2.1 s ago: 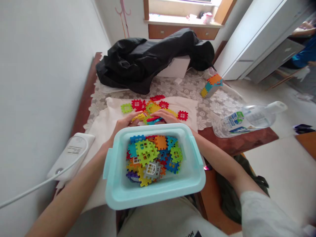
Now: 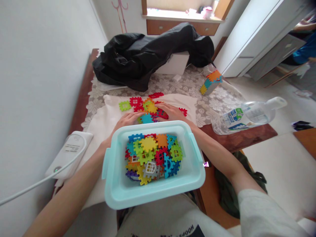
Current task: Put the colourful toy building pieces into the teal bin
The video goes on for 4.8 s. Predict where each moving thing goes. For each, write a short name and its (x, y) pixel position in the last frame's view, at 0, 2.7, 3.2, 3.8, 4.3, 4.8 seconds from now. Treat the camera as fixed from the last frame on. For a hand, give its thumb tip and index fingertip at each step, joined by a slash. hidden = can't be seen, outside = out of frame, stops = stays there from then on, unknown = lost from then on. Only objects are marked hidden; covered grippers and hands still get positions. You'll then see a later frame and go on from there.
bunch of teal, yellow and red toy pieces: (151, 117) (150, 117) (149, 118) (156, 116) stops
right hand: (155, 120)/(151, 108) (164, 115)/(155, 105) (162, 116)/(152, 109) (163, 117)/(154, 109) (161, 110)/(154, 104) (158, 114)/(155, 111)

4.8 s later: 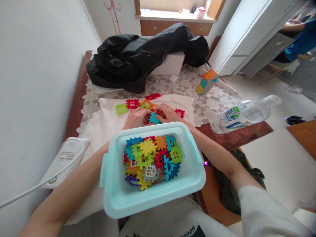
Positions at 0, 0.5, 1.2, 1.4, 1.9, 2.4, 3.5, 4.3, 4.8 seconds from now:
bunch of teal, yellow and red toy pieces: (155, 117) (159, 108) (174, 159) stops
bunch of red, green and orange toy pieces: (139, 104) (139, 104) (143, 105) (147, 107) (145, 109) (148, 114) (151, 116) (152, 116) (172, 117)
left hand: (153, 123)/(152, 114) (155, 122)/(154, 118) (155, 121)/(152, 109) (154, 118)/(146, 104) (150, 115)/(143, 102) (149, 116)/(146, 106) (151, 120)/(150, 111) (152, 121)/(151, 112) (151, 122)/(153, 120)
right hand: (157, 116)/(153, 113) (160, 109)/(158, 103) (178, 110)/(160, 114) (155, 114)/(155, 102) (156, 116)/(152, 110) (156, 117)/(153, 112) (155, 119)/(149, 115) (158, 119)/(153, 115) (177, 121)/(169, 107)

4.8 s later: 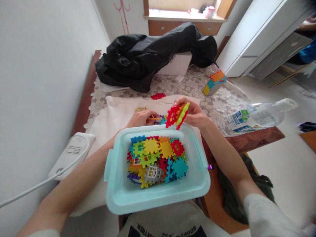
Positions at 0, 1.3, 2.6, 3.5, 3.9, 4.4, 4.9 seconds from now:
bunch of red, green and orange toy pieces: (177, 116) (172, 148) stops
bunch of green, teal and yellow toy pieces: hidden (157, 118) (154, 117) (155, 115) (155, 112) (160, 110) (161, 113)
left hand: (154, 121)/(157, 118) (152, 117)/(154, 109) (151, 112)/(149, 105) (147, 111)/(149, 107) (148, 110)/(149, 103) (150, 113)/(152, 110) (154, 114)/(156, 111)
right hand: (182, 120)/(174, 106) (156, 121)/(155, 115) (157, 121)/(159, 116) (158, 120)/(157, 116) (163, 118)/(162, 114) (164, 111)/(164, 111) (159, 114)/(162, 115)

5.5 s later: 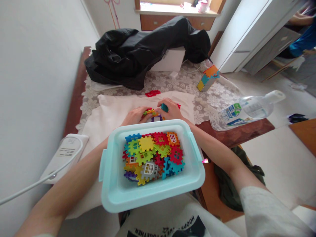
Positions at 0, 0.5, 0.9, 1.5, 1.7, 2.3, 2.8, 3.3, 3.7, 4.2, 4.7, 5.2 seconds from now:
bunch of green, teal and yellow toy pieces: (156, 111) (155, 110) (152, 112) (151, 110) (154, 112) (154, 113) (153, 111) (166, 102) (171, 158) stops
bunch of purple and orange window pieces: (157, 118) (157, 118) (157, 118) (157, 118) (157, 118) (157, 118) (157, 118) (157, 118) (157, 118) (155, 115) (154, 114) (159, 110)
left hand: (153, 114)/(153, 112) (152, 112)/(150, 108) (152, 116)/(153, 110) (150, 112)/(149, 105) (153, 114)/(151, 107) (155, 116)/(152, 107) (153, 114)/(148, 107) (153, 116)/(152, 109) (153, 126)/(157, 116) (154, 120)/(153, 111) (151, 117)/(151, 112) (152, 120)/(149, 120)
right hand: (154, 109)/(157, 109) (160, 110)/(158, 107) (156, 111)/(156, 110) (167, 115)/(157, 103) (162, 113)/(157, 101) (151, 113)/(147, 105) (153, 116)/(147, 105) (168, 105)/(162, 94) (174, 107)/(156, 114) (151, 118)/(150, 111) (154, 115)/(156, 115) (155, 109)/(158, 107)

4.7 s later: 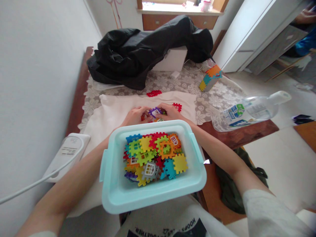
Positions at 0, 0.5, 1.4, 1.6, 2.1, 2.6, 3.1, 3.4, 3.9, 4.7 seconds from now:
bunch of purple and orange window pieces: (156, 114) (161, 111) (167, 135) (166, 155) stops
bunch of red and green window pieces: (177, 107) (177, 107) (177, 107) (177, 107) (170, 112) (168, 108) (166, 110) (166, 117) (168, 117) (165, 115)
bunch of blue, red and green toy pieces: hidden hidden hidden (139, 122) (148, 122) (147, 121) (146, 120) (146, 119) (143, 120) (142, 119)
left hand: (152, 117)/(152, 112) (153, 120)/(151, 120) (150, 108)/(142, 120) (131, 95)/(132, 113) (151, 114)/(150, 120) (152, 127)/(154, 123) (153, 124)/(156, 119) (152, 123)/(154, 118) (148, 127)/(153, 119) (149, 118)/(152, 115)
right hand: (155, 115)/(157, 115) (157, 109)/(160, 107) (173, 131)/(164, 123) (170, 104)/(161, 107) (167, 116)/(163, 110) (165, 108)/(160, 100) (164, 109)/(157, 105) (160, 121)/(153, 119) (165, 123)/(157, 115) (159, 120)/(155, 113)

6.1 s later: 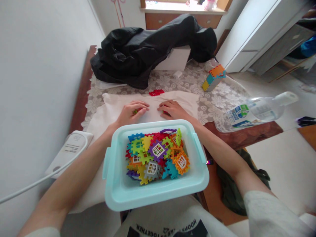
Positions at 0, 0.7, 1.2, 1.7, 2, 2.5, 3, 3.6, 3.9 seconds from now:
bunch of red and green window pieces: (165, 113) (166, 111) (166, 95) (157, 94) (157, 94) (160, 89) (156, 142) (148, 174) (148, 174)
red interlocking toy piece: (157, 93) (157, 93) (157, 93) (154, 93) (155, 93) (156, 89) (150, 146) (160, 142) hidden
bunch of blue, red and green toy pieces: (136, 112) (144, 113) (146, 113) (145, 112) (144, 111) (144, 112) (143, 114) (124, 109) (167, 157)
left hand: (147, 109)/(149, 112) (143, 107)/(145, 110) (142, 109)/(149, 108) (151, 115)/(146, 110) (149, 114)/(148, 107) (150, 114)/(148, 112) (149, 115)/(146, 115) (147, 121)/(141, 115) (178, 180)/(181, 151)
right hand: (161, 115)/(157, 112) (162, 113)/(160, 111) (161, 94)/(155, 87) (150, 96)/(152, 93) (151, 96)/(150, 90) (147, 87)/(153, 91) (152, 170)/(140, 154) (162, 136)/(161, 137) (158, 125)/(150, 123)

